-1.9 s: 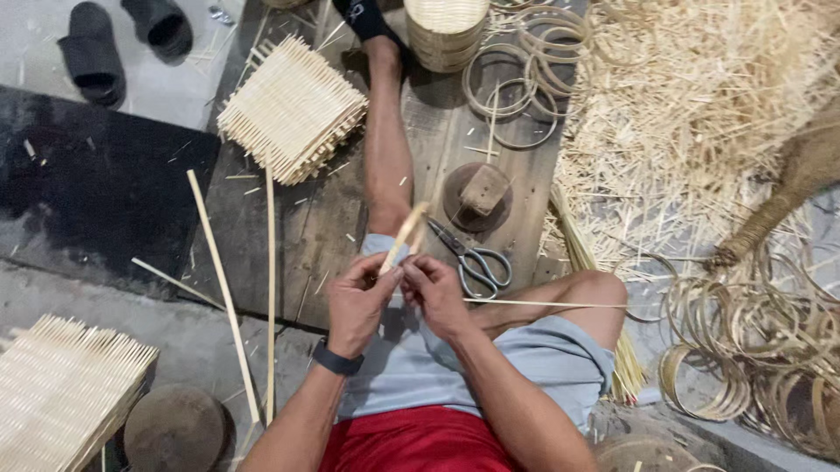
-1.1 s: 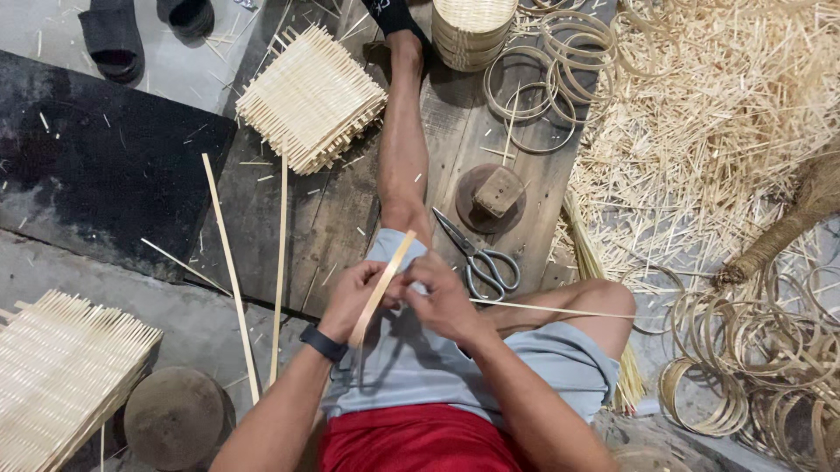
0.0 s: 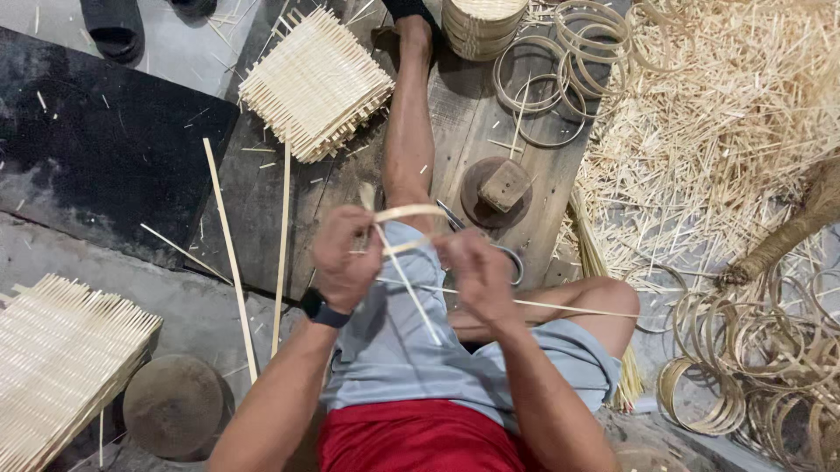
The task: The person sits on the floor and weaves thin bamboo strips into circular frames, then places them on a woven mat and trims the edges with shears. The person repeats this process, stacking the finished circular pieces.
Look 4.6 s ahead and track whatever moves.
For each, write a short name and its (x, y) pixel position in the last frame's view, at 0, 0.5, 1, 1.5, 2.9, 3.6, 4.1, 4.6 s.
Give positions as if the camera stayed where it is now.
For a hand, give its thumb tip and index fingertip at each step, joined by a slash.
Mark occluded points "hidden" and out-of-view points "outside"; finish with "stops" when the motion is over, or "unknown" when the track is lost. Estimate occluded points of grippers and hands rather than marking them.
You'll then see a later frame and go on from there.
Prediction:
bamboo ring: (409, 229) (407, 242) (388, 185) (415, 192) (394, 202) (480, 304) (484, 304) hidden
metal shears: (478, 243) (478, 243) (478, 243) (484, 247) (484, 247) (458, 223) stops
thin bamboo binding strip: (408, 285) (415, 325) (455, 245) (491, 174) (494, 134) stops
left hand: (379, 226)/(371, 218) (376, 240)/(381, 230) (388, 233)/(387, 220) (390, 218)/(395, 214) (357, 198)/(365, 195) (454, 208)/(467, 230) (459, 208)/(473, 256) (293, 258)/(265, 246)
right hand: (457, 243)/(445, 245) (398, 318)/(424, 331) (488, 256)/(480, 268) (495, 274)/(504, 261) (487, 274)/(510, 254) (462, 255)/(460, 233) (469, 259)/(472, 243) (553, 134)/(565, 116)

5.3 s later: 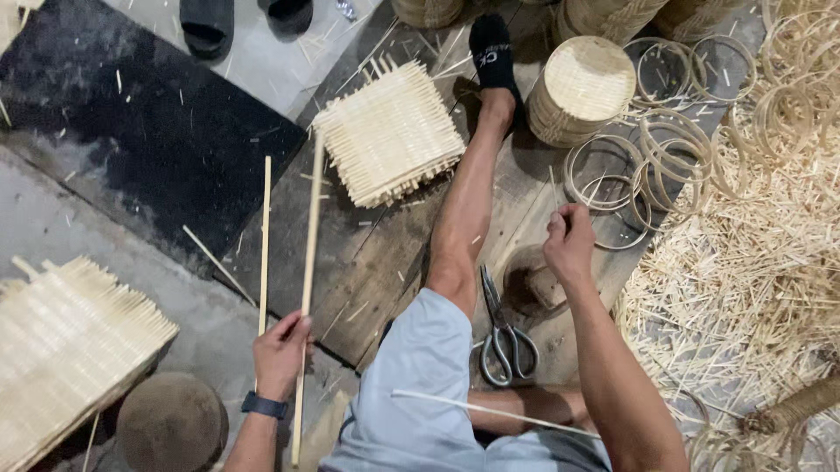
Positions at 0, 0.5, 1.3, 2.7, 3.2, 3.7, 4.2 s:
flat bamboo strip: (307, 299) (474, 365) outside outside outside outside outside
thin bamboo binding strip: (572, 210) (532, 266) (437, 396) hidden (490, 383) (485, 395) (490, 383)
left hand: (307, 322)/(306, 314) (322, 367)/(325, 362) (419, 332)/(420, 335) (408, 333)/(415, 343) (458, 377)/(465, 370) (461, 384)/(469, 379) (485, 408)/(491, 401)
right hand: (555, 213)/(559, 208) (598, 280)/(631, 262) (468, 362)/(441, 356) (665, 334)/(667, 337) (513, 406)/(512, 394) (506, 409)/(510, 411) (505, 390)/(516, 375)

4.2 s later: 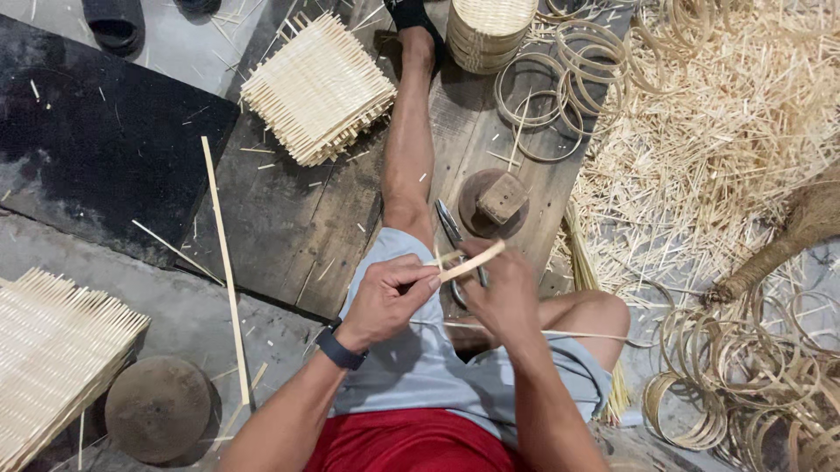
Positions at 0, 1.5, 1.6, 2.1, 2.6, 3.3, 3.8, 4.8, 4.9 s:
flat bamboo strip: (466, 264) (448, 246) (465, 240) (444, 244) (511, 312) (436, 244) (426, 264) (390, 312) (405, 322)
thin bamboo binding strip: (438, 260) (429, 340) (452, 293) hidden hidden hidden hidden hidden hidden
left hand: (437, 282)/(443, 277) (439, 277)/(444, 275) (431, 271)/(438, 279) (434, 296)/(443, 286) (466, 334)/(472, 343) (413, 276)/(415, 257) (365, 278)/(373, 277) (401, 265)/(406, 277) (407, 263)/(399, 277)
right hand: (456, 267)/(464, 251) (466, 328)/(457, 320) (463, 303)/(462, 302) (450, 296)/(454, 288) (451, 283)/(445, 281) (426, 280)/(419, 279) (380, 264)/(379, 262) (416, 283)/(418, 277) (421, 278)/(424, 269)

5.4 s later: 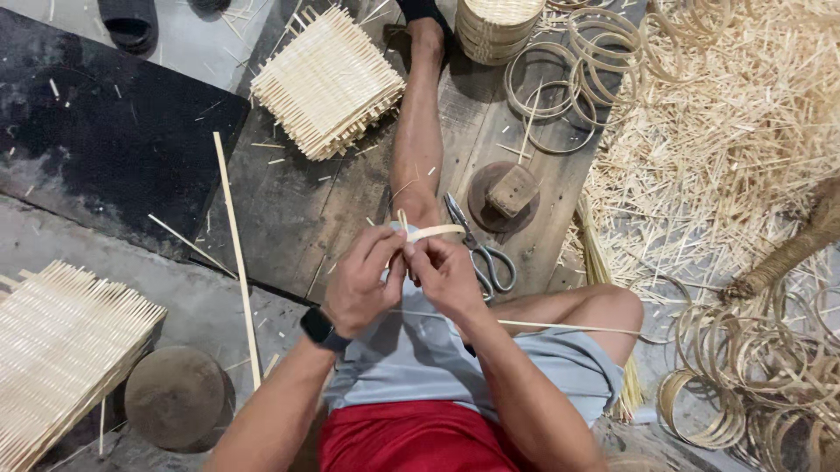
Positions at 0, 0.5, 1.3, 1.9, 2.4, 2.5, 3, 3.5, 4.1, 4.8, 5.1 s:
flat bamboo strip: (430, 241) (417, 241) (402, 202) (421, 214) (406, 225) (412, 241) (457, 312) (468, 339) hidden hidden hidden
flat bamboo strip: (239, 260) (239, 260) (239, 260) (239, 260) (239, 260) (239, 260) (239, 260) (239, 260) (234, 233) (378, 276) (462, 271)
metal shears: (479, 249) (479, 249) (499, 290) (472, 296) (498, 252) (491, 246) (472, 247) stops
thin bamboo binding strip: (403, 220) (420, 275) (431, 191) (455, 203) (414, 121) hidden hidden hidden hidden hidden hidden
thin bamboo binding strip: (522, 324) (522, 324) (522, 324) (522, 324) (522, 324) (522, 324) (522, 324) (522, 324) (522, 324) (706, 350) (716, 358)
left hand: (399, 260)/(401, 238) (384, 239)/(387, 224) (383, 224)/(390, 218) (404, 235)/(411, 230) (369, 224)/(379, 220) (361, 224)/(374, 219) (435, 248)/(445, 247) (452, 229)/(450, 278) (270, 292)/(248, 304) (313, 312)/(317, 303) (321, 319)/(323, 308)
right hand: (408, 250)/(410, 269) (454, 287)/(460, 296) (486, 303)/(502, 295) (466, 320)/(494, 312) (489, 277)/(513, 268) (488, 274)/(513, 257) (461, 269)/(466, 246) (455, 280)/(459, 274) (659, 165)/(653, 155) (577, 247)/(565, 225) (583, 239)/(587, 224)

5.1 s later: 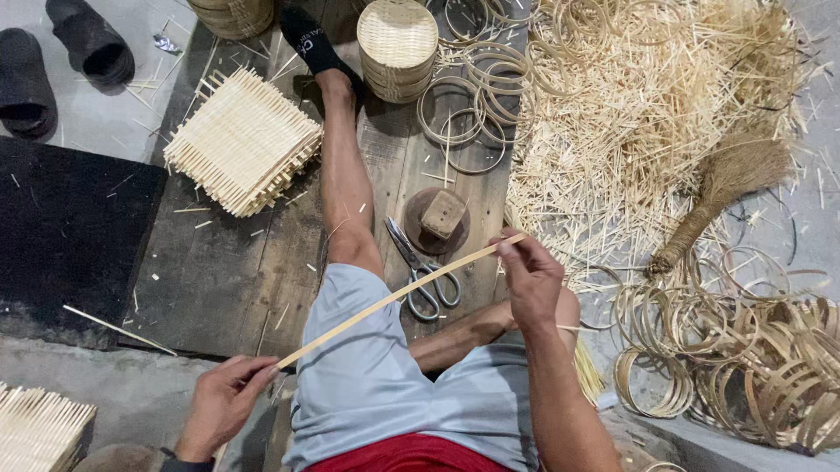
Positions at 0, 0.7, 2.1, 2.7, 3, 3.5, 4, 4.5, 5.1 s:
flat bamboo strip: (394, 295) (318, 319) (292, 308) (279, 251) (314, 246) (289, 253) (300, 258) (327, 265) (367, 274)
thin bamboo binding strip: (571, 328) hidden (389, 259) (399, 267) (404, 271) (405, 286) (412, 291) (417, 292) (476, 328)
left hand: (270, 373)/(271, 362) (226, 284)/(233, 267) (311, 285)/(320, 296) (259, 254)/(279, 254) (330, 271)/(348, 273) (328, 276)/(344, 274) (336, 281)/(352, 280) (350, 286)/(363, 292) (366, 297)/(377, 307)
right hand: (505, 243)/(506, 229) (386, 245)/(385, 229) (412, 242)/(412, 239) (596, 227)/(578, 225) (424, 286)/(416, 277) (411, 288)/(412, 278) (421, 290)/(416, 295) (415, 288)/(417, 288) (405, 274)/(410, 274)

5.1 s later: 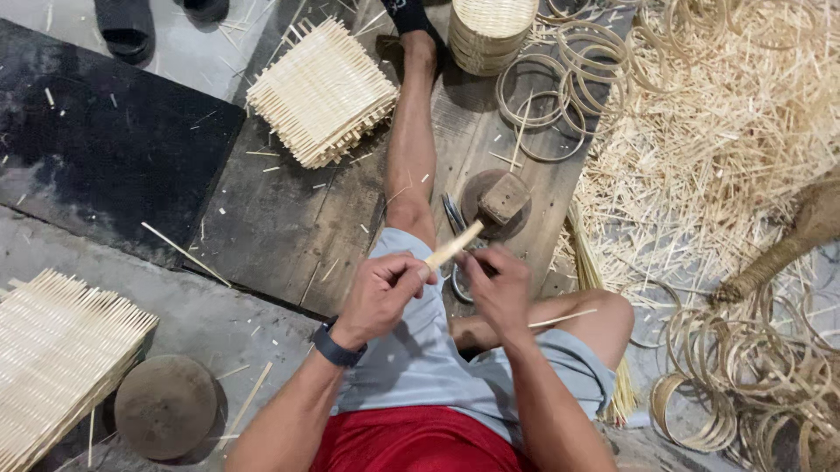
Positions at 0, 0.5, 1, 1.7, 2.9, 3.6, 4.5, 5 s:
flat bamboo strip: (453, 246) (435, 249) (454, 255) (438, 245) (439, 245) (445, 239) (470, 268) (406, 329)
thin bamboo binding strip: (532, 324) (484, 249) (460, 274) (439, 272) (364, 262) (421, 241) (482, 280) (435, 381)
left hand: (424, 270)/(433, 282) (439, 277)/(440, 277) (438, 252)/(445, 267) (442, 291)/(449, 280) (439, 299)/(441, 290) (436, 286)/(444, 277) (436, 270)/(436, 255) (426, 281)/(428, 281)
right hand: (463, 255)/(467, 256) (489, 261)/(492, 240) (488, 292)/(478, 297) (462, 297)/(465, 278) (450, 310)/(434, 299) (445, 289)/(445, 282) (431, 274)/(417, 265) (427, 306)/(430, 302)

